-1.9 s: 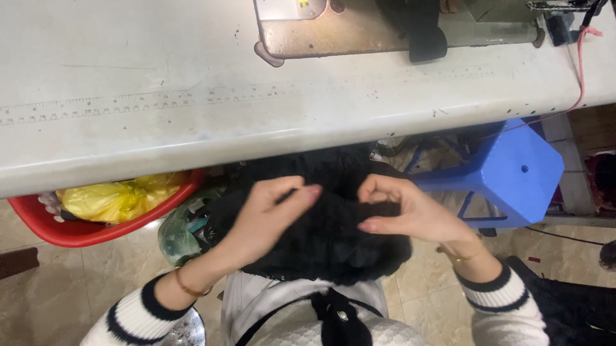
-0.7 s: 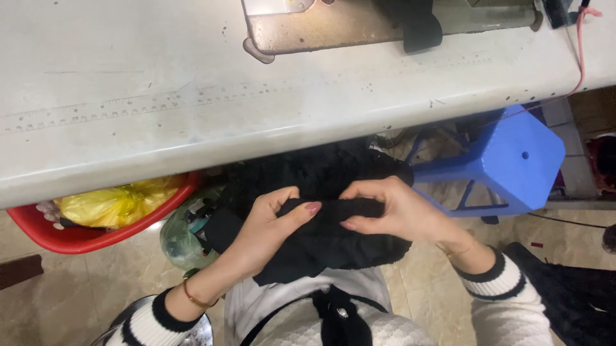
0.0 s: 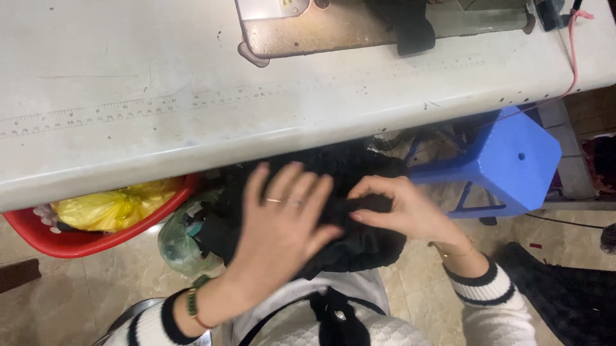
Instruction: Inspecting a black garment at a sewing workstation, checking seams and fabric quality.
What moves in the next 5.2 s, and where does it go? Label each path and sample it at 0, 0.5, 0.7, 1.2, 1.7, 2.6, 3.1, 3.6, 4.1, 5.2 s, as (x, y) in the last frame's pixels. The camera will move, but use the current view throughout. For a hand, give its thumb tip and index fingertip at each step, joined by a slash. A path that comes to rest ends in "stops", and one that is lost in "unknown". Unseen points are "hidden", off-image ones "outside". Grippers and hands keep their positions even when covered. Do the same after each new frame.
black garment with elastic waistband: (345, 240) (331, 235) (347, 254) (330, 260) (324, 251) (328, 241) (322, 258) (328, 247) (333, 247) (350, 240)
left hand: (342, 232)/(325, 179) (302, 198)/(299, 220) (318, 228)/(299, 234) (326, 229)/(326, 215) (283, 217)/(252, 213) (295, 211)/(278, 193) (323, 217)/(308, 197) (294, 212)/(278, 197) (334, 205)/(323, 194) (346, 250)/(344, 233)
right hand: (352, 217)/(348, 202) (379, 222)/(380, 208) (430, 210)/(411, 210) (345, 232)/(330, 210) (383, 225)/(371, 212) (396, 200)/(389, 192) (322, 238)/(319, 212) (395, 217)/(392, 211) (356, 247)/(386, 183) (358, 224)/(361, 227)

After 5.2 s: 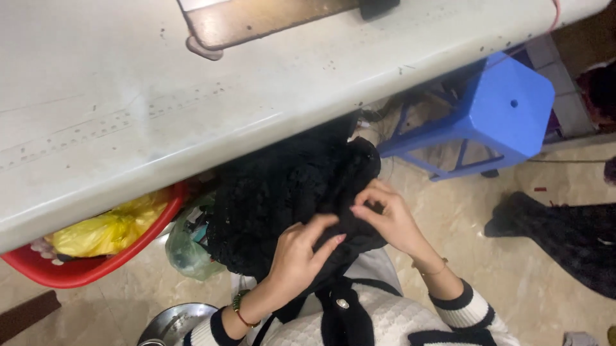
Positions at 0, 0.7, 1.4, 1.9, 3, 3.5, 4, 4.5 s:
black garment with elastic waistband: (345, 226) (338, 232) (339, 247) (373, 227) (367, 215) (342, 248) (351, 250) (343, 232)
left hand: (341, 237)/(337, 220) (323, 213)/(303, 178) (300, 212)/(316, 199) (346, 224)/(343, 213) (349, 222)/(339, 211) (331, 206)/(331, 197) (342, 216)/(348, 206) (322, 192)/(304, 181)
right hand: (352, 208)/(355, 210) (375, 207)/(381, 217) (377, 230)/(368, 215) (420, 142)/(423, 153) (411, 139)/(414, 153) (360, 220)/(361, 216) (365, 204)/(367, 207) (393, 165)/(396, 177)

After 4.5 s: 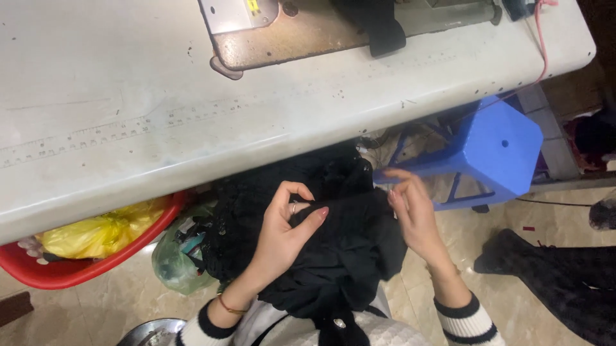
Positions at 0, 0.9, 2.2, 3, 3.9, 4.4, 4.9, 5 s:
black garment with elastic waistband: (342, 252) (294, 252) (298, 263) (289, 257) (341, 308) (343, 261) (344, 272) (343, 275)
left hand: (326, 210)/(309, 199) (217, 181)/(231, 183) (179, 194)/(166, 193) (327, 219)/(326, 180) outside/(249, 254) (316, 310)/(337, 260) (319, 253)/(318, 251) (326, 259)/(324, 240)
right hand: (393, 191)/(396, 202) (352, 198)/(349, 223) (415, 223)/(397, 242) (358, 205)/(333, 195) (408, 261)/(396, 221) (369, 225)/(365, 218) (371, 225)/(365, 213) (374, 218)/(365, 209)

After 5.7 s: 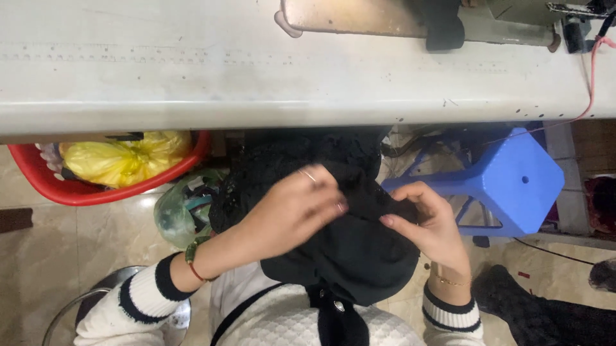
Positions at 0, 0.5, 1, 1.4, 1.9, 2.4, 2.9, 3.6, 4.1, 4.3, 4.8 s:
black garment with elastic waistband: (348, 248) (337, 238) (332, 242) (331, 240) (331, 247) (326, 250) (328, 245) (328, 243) (329, 247) (329, 249) (334, 242)
left hand: (343, 210)/(342, 207) (247, 168)/(191, 149) (355, 207)/(350, 188) (358, 203)/(343, 197) (357, 214)/(353, 206) (359, 225)/(352, 185) (361, 207)/(362, 199) (349, 205)/(347, 187) (361, 194)/(359, 196) (360, 202)/(353, 179) (322, 178)/(316, 180)
right hand: (387, 221)/(395, 200) (381, 210)/(392, 192) (381, 212)/(397, 196) (374, 205)/(391, 195) (372, 239)/(376, 204) (375, 212)/(385, 204) (377, 214)/(395, 211) (374, 207)/(393, 204) (364, 212)/(378, 208) (361, 211)/(379, 207) (369, 212)/(384, 204)

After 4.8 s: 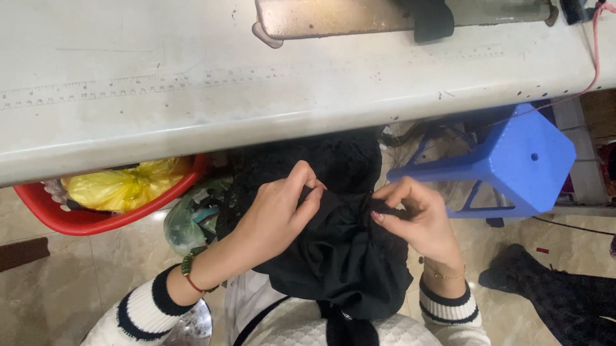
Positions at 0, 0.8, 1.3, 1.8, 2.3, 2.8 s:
left hand: (319, 193)/(314, 195) (326, 209)/(324, 207) (332, 208)/(337, 197) (339, 217)/(337, 208) (345, 213)/(353, 204) (350, 205)/(352, 199)
right hand: (373, 218)/(387, 209) (367, 197)/(384, 192) (368, 196)/(384, 193) (378, 209)/(392, 204) (396, 206)/(415, 207) (394, 211)/(414, 215)

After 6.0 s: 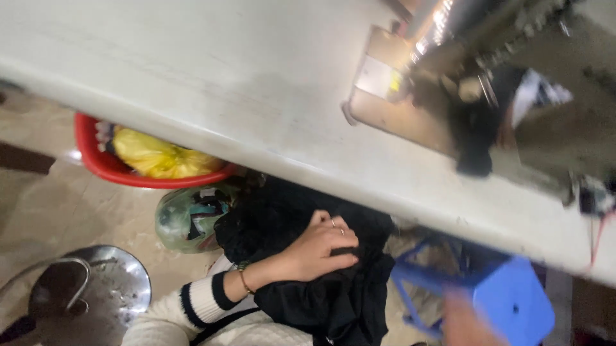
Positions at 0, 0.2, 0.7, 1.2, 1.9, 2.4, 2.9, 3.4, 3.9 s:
left hand: (357, 260)/(349, 256) (365, 265)/(354, 263) (354, 257)/(355, 253) (340, 254)/(354, 242) (344, 261)/(356, 248) (343, 260)/(348, 246) (342, 270)/(346, 250) (352, 276)/(350, 247) (352, 257)/(353, 243)
right hand: outside/(425, 296) (393, 280)/(384, 250) (376, 262)/(374, 251) (382, 260)/(378, 262) (379, 263)/(378, 260) (377, 260)/(382, 260) (378, 261)/(384, 261) (377, 259)/(382, 259) (383, 258)/(382, 245)

